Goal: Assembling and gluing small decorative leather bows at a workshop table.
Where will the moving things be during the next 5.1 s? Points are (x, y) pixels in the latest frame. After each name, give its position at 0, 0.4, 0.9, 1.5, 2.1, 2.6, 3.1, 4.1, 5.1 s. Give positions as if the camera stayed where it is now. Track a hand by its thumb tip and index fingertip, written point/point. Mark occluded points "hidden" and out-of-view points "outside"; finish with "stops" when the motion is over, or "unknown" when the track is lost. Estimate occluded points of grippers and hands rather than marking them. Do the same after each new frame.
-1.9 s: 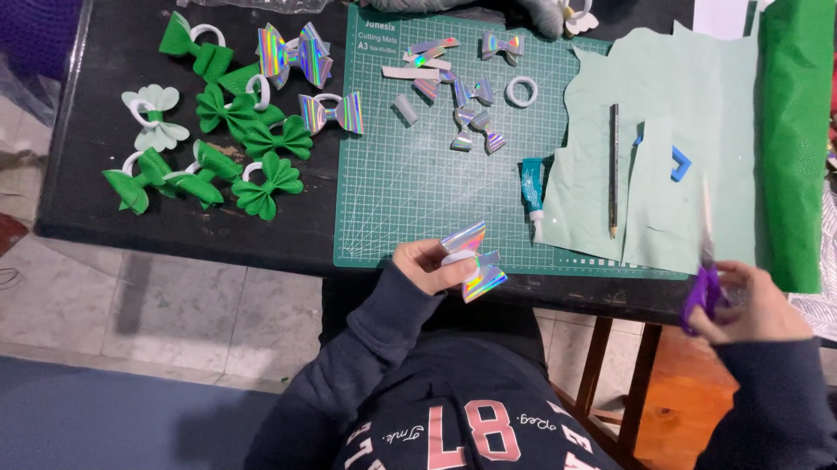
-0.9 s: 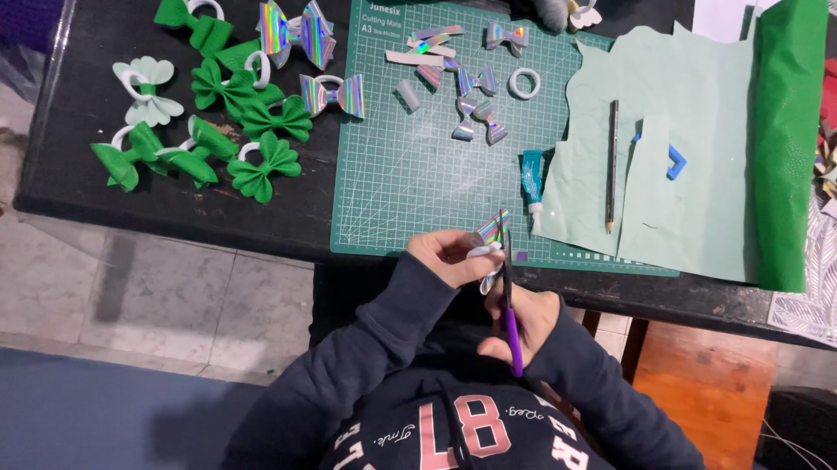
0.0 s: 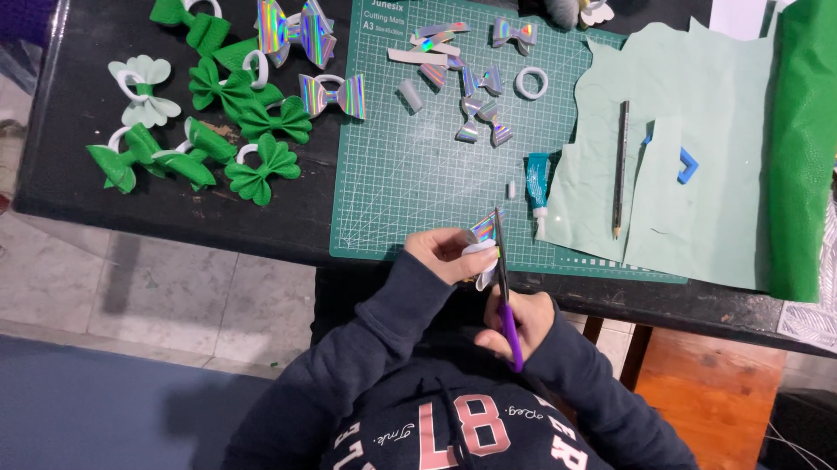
large holographic bow with white hair tie: (485, 249) (465, 260) (473, 275) (473, 272) (474, 298) (473, 309) (473, 296) (462, 326) (469, 333)
purple-handled scissors: (505, 300) (682, 237) stops
teal glue tube: (538, 189) (538, 189) (538, 189) (538, 189) (538, 189) (538, 189) (541, 178) (537, 293) (534, 296)
left hand: (490, 256)/(489, 254) (462, 268)/(467, 251) (472, 286)/(476, 269) (473, 286)/(477, 264) (473, 314)/(479, 292) (476, 325)/(479, 302) (453, 296)/(470, 282) (469, 315)/(467, 322) (472, 321)/(473, 330)
right hand: (475, 342)/(498, 324) (667, 279)/(688, 241) (539, 273)/(535, 259) (496, 278)/(497, 268) (492, 302)/(504, 290) (494, 312)/(509, 303) (532, 207)/(558, 195) (541, 299)/(540, 289) (531, 300)/(528, 299)

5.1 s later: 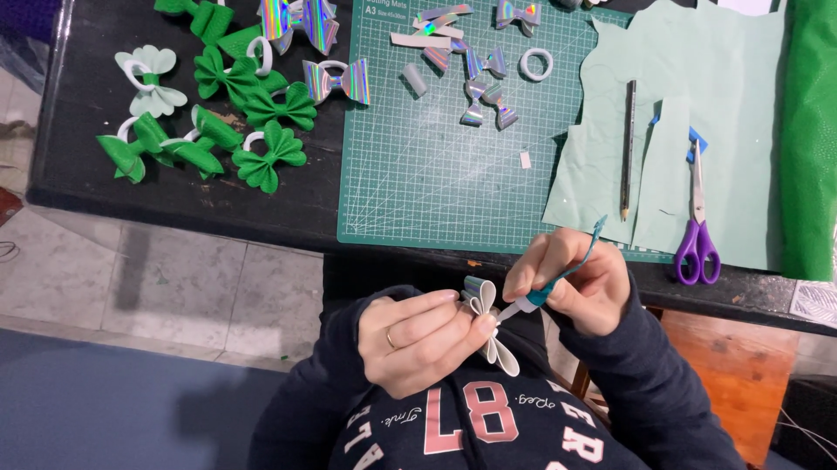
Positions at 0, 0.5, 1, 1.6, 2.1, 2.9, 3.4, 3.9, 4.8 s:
large holographic bow with white hair tie: (487, 321) (489, 322) (491, 322) (496, 326) (500, 325) (459, 273) (467, 272) (466, 278) (455, 261)
teal glue tube: (552, 283) (554, 285) (557, 285) (561, 284) (565, 279) (593, 184) (573, 197) stops
left hand: (489, 310)/(491, 318) (492, 315)/(492, 320) (495, 313)/(495, 321) (497, 318)/(501, 324) (505, 316)/(505, 325) (475, 272)/(454, 261) (481, 280)/(473, 262) (486, 291)/(472, 268) (460, 270)/(461, 247)
right hand: (548, 289)/(544, 288) (548, 291)/(547, 290) (553, 291)/(549, 290) (552, 287)/(551, 289) (555, 284)/(552, 286) (590, 199)/(597, 183) (552, 246)/(553, 213) (495, 290)/(503, 267) (585, 166)/(596, 144)

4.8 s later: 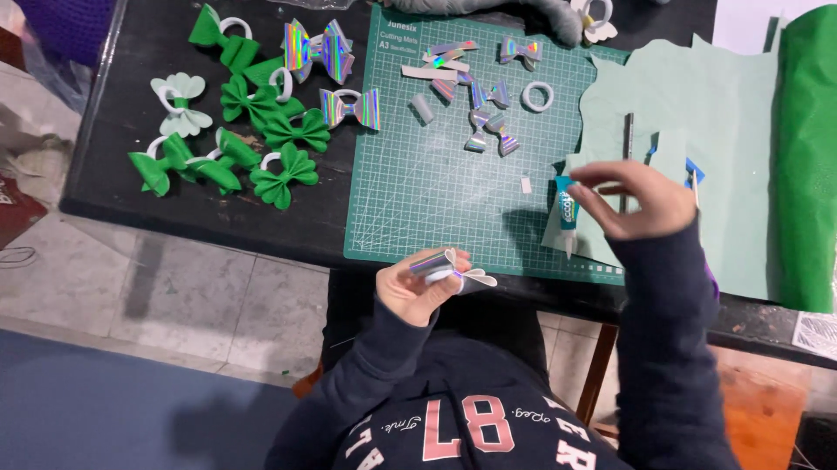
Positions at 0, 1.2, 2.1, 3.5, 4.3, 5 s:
left hand: (457, 279)/(458, 258) (466, 283)/(462, 264) (472, 288)/(462, 268) stops
right hand: (574, 185)/(584, 165) (521, 266)/(530, 253) (484, 291)/(537, 294) (484, 292)/(536, 306) (482, 292)/(531, 306) (483, 297)/(533, 314)

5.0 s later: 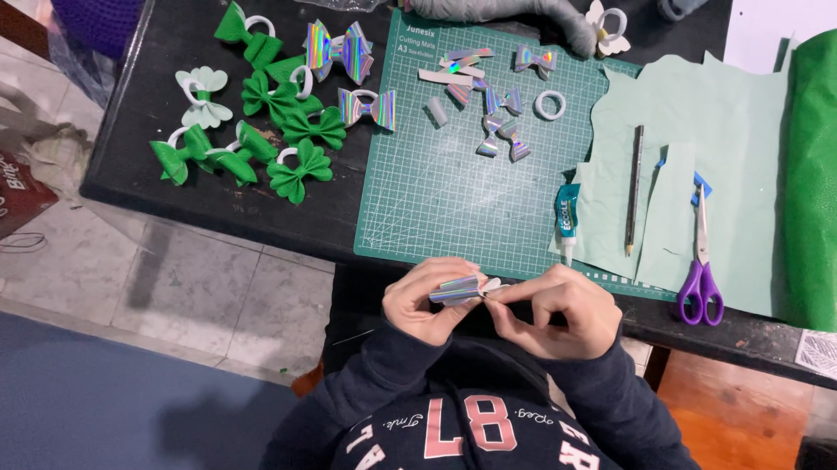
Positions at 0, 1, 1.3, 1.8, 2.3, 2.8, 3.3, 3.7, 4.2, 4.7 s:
large holographic bow with white hair tie: (463, 289) (458, 275) (454, 271) (471, 343) (396, 226) (405, 205) (402, 202) stops
small holographic bow: (504, 99) (504, 99) (504, 99) (504, 99) (504, 99) (504, 92) (471, 230) stops
small narrow holographic bow: (514, 141) (514, 141) (514, 141) (514, 141) (514, 141) (514, 141) (514, 141) (516, 132) (472, 194) (462, 191)
left hand: (480, 295)/(472, 274) (470, 282)/(463, 265) (462, 280)/(461, 259) (487, 352)/(478, 327) (402, 234)/(400, 211) (413, 214)/(403, 184) (404, 208)/(401, 186) (408, 208)/(401, 179) stops
right hand: (493, 302)/(543, 320) (495, 295)/(543, 312) (535, 278)/(577, 277) (431, 264)/(426, 254) (566, 129)/(558, 114) (521, 105)/(510, 78) (488, 247)/(480, 220) (513, 155)/(530, 127) (492, 183)/(480, 181) (505, 131)/(490, 116)

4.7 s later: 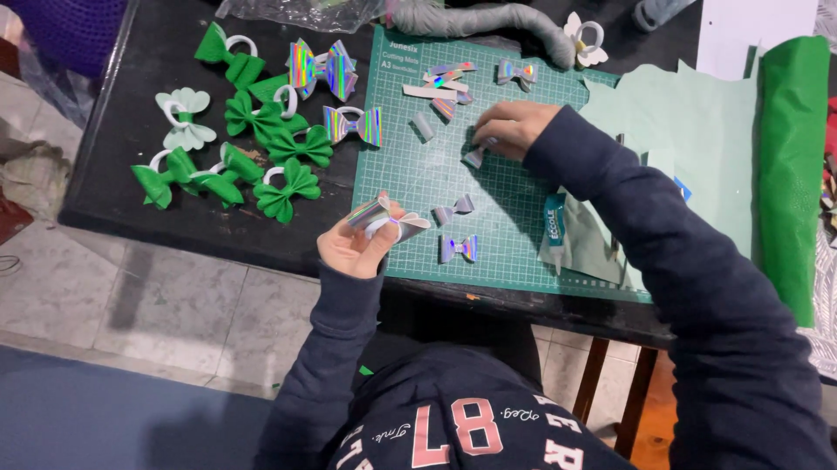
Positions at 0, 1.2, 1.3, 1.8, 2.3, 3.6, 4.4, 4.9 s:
large holographic bow with white hair tie: (388, 219) (391, 218) (391, 219) (391, 219) (390, 218) (389, 217) (400, 229) (399, 232)
small narrow holographic bow: (477, 150) (495, 220) (493, 218) (482, 189) stops
small holographic bow: (449, 106) (449, 106) (449, 106) (449, 106) (446, 109) (507, 193) (496, 257) (496, 257)
left hand: (393, 225)/(387, 202) (397, 228)/(387, 197) (397, 228)/(387, 198) (395, 227)/(387, 200) (397, 227)/(388, 200) (396, 227)/(387, 198) (409, 236)/(405, 218) (406, 239)/(404, 221)
right hand: (492, 153)/(478, 139) (502, 220)/(490, 204) (506, 218)/(494, 201) (507, 170)/(496, 150) (461, 116)/(438, 98) (509, 208)/(506, 179) (605, 257)/(612, 240) (592, 245)/(578, 261)

